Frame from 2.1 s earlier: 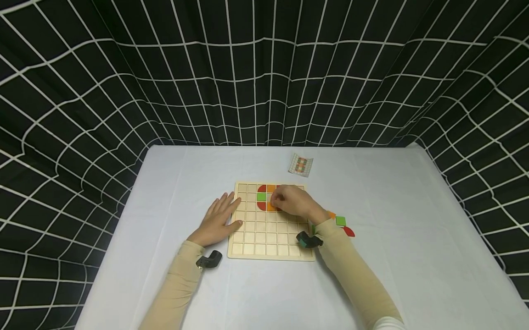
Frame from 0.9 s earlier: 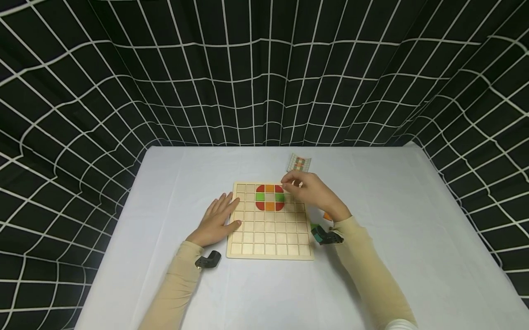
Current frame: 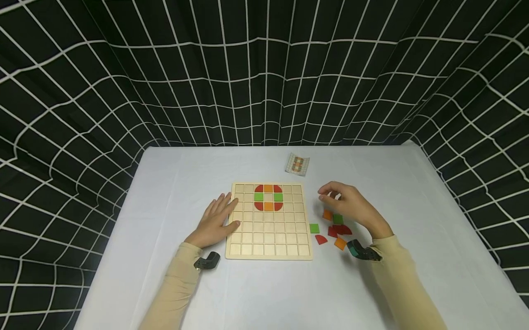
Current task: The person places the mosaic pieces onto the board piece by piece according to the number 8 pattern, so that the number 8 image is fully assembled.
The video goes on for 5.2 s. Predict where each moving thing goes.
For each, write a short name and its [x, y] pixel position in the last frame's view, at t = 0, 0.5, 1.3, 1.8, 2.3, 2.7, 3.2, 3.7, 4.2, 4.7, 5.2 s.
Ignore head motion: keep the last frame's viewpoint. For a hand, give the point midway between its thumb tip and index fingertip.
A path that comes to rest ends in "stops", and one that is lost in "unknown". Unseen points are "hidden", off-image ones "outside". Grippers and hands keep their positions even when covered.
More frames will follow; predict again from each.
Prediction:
red quarter-circle mosaic piece: [345, 230] [345, 230] [345, 230] [347, 228] [332, 210] [314, 201] [296, 199] [284, 207] [285, 214] [279, 217] [279, 217]
right hand: [324, 197] [338, 210] [350, 230] [350, 231] [338, 209] [322, 201] [305, 198] [292, 205] [285, 210] [279, 213] [279, 214]

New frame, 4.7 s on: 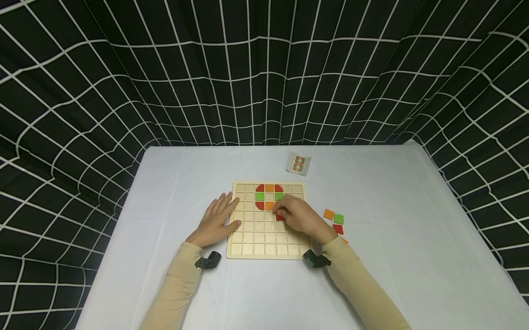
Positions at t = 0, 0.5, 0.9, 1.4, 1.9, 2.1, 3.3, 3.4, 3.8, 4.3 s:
orange square mosaic piece: [329, 214] [329, 214] [329, 214] [329, 214] [329, 214] [329, 214] [327, 214] [326, 212] [317, 200] [300, 189]
right hand: [280, 213] [280, 214] [281, 212] [307, 200] [329, 204] [332, 209] [335, 215] [334, 213] [326, 201] [310, 189]

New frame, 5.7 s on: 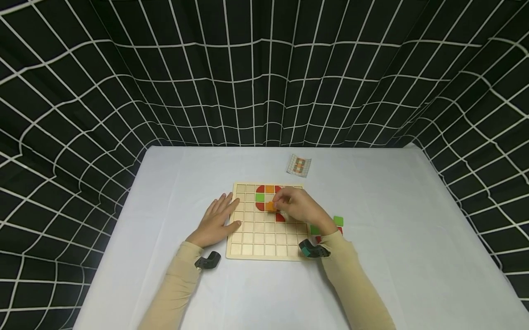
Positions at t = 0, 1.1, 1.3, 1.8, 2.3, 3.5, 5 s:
orange square mosaic piece: [271, 206] [270, 217] stops
right hand: [280, 205] [275, 215] [275, 214] [277, 208] [295, 197] [342, 210] [343, 229]

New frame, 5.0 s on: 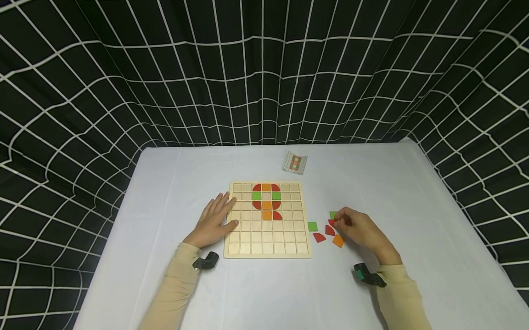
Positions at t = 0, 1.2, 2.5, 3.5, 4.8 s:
red quarter-circle mosaic piece: [333, 223] [333, 212] [291, 190] [268, 193] [256, 215]
right hand: [340, 224] [336, 215] [299, 189] [276, 193] [263, 213]

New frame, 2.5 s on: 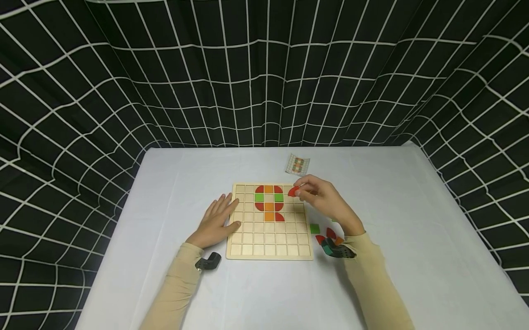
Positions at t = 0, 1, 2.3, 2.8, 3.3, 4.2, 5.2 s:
red quarter-circle mosaic piece: [293, 192] [271, 195] [258, 217] stops
right hand: [301, 191] [279, 195] [266, 215] [266, 214] [261, 219] [263, 209] [317, 205]

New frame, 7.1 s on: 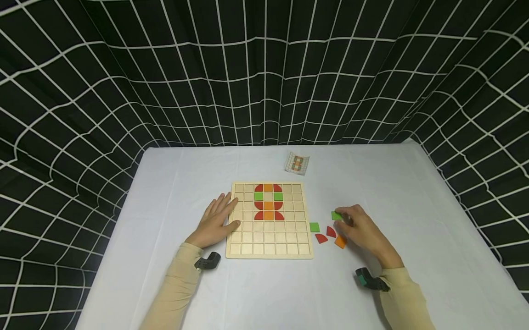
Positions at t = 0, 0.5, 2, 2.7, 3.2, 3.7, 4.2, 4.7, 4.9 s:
green square mosaic piece: [336, 215] [338, 217] [296, 193] [286, 202] [283, 209] [280, 223] stops
right hand: [341, 219] [342, 220] [303, 193] [292, 202] [289, 207] [286, 220] [285, 223] stops

